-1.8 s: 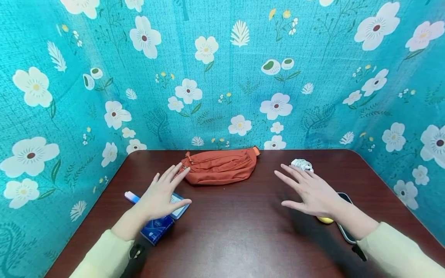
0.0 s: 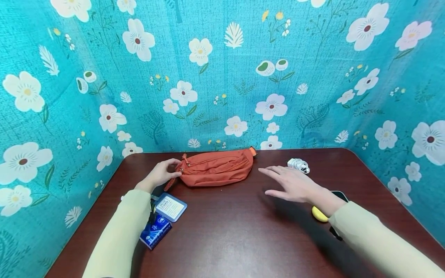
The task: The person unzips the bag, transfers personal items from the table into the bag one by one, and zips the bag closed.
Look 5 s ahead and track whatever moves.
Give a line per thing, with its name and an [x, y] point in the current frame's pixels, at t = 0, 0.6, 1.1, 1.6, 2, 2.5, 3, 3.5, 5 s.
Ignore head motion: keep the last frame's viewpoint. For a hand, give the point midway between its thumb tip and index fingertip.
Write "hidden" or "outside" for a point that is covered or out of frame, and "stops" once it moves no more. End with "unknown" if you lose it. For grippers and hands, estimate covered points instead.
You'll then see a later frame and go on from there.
orange zippered waist bag: [216, 168] [218, 169] [219, 168] [226, 169] [231, 172] [239, 184] [244, 195] [245, 200] [243, 204]
left hand: [184, 169] [186, 174] [187, 174] [193, 173] [198, 177] [203, 189] [208, 204] [208, 211] [235, 187]
right hand: [266, 183] [257, 180] [260, 181] [272, 182] [282, 184] [293, 186] [295, 185] [286, 180] [271, 201]

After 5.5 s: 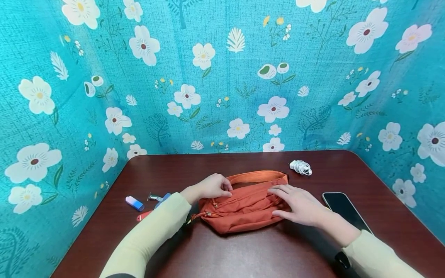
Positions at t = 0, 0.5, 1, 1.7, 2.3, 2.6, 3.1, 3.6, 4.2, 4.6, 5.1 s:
orange zippered waist bag: [243, 205] [240, 204] [238, 208] [239, 210] [238, 211] [238, 213] stops
left hand: [236, 195] [232, 195] [233, 206] [234, 199] [236, 203] [237, 208] [236, 210] [223, 213] [215, 224] [212, 223] [210, 223]
right hand: [274, 203] [272, 205] [266, 198] [269, 193] [263, 194] [259, 192] [259, 190] [261, 199] [244, 215] [233, 226] [228, 238]

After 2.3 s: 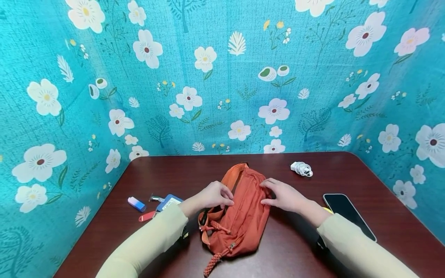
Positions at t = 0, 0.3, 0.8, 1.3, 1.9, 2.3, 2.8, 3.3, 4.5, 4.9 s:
left hand: [237, 203] [238, 209] [237, 210] [224, 214] [216, 224] [213, 223] [212, 223] [211, 224] [211, 222] [223, 215]
right hand: [264, 195] [260, 193] [260, 191] [262, 200] [245, 215] [234, 227] [230, 238] [230, 241] [241, 225] [240, 214]

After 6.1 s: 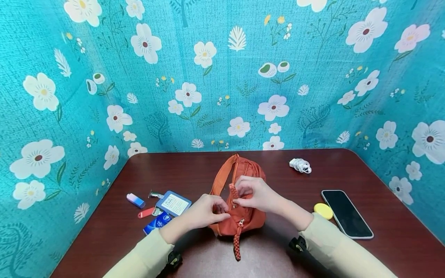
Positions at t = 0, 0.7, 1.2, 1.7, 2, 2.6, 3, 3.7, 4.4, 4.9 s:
orange zippered waist bag: [239, 198] [239, 199] [240, 200] [241, 201] [241, 200] [239, 199] [239, 200] [240, 205] [242, 207] [242, 210]
left hand: [233, 216] [231, 218] [233, 221] [234, 223] [234, 220] [240, 197] [239, 200] [240, 206] [241, 214] [242, 212]
right hand: [239, 200] [247, 199] [247, 194] [250, 184] [246, 180] [244, 181] [247, 181] [251, 172] [256, 158] [254, 160]

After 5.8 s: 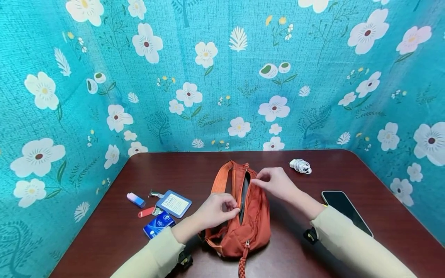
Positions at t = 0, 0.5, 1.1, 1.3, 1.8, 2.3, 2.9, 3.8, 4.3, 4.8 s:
orange zippered waist bag: [242, 211] [241, 211] [242, 212] [241, 212] [240, 214] [240, 214] [238, 199] [236, 206] stops
left hand: [242, 211] [241, 212] [241, 212] [240, 213] [240, 211] [233, 197] [215, 191] [229, 188] stops
right hand: [256, 182] [251, 192] [254, 191] [255, 190] [256, 190] [259, 190] [276, 188] [266, 187] [288, 167] [301, 162]

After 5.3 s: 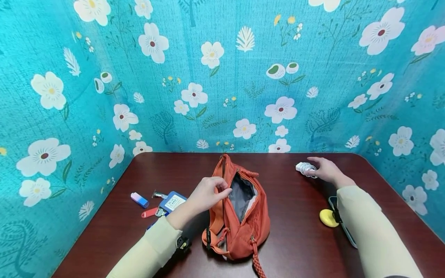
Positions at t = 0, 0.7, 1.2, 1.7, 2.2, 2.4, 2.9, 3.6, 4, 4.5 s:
white charger with coiled cable: [307, 169] [305, 168] [308, 166] [302, 162] [280, 166] [274, 168] [262, 175] [248, 187] [244, 192] [244, 195]
right hand: [310, 167] [306, 169] [309, 166] [303, 162] [281, 166] [276, 167] [262, 176] [249, 187] [244, 192] [246, 193]

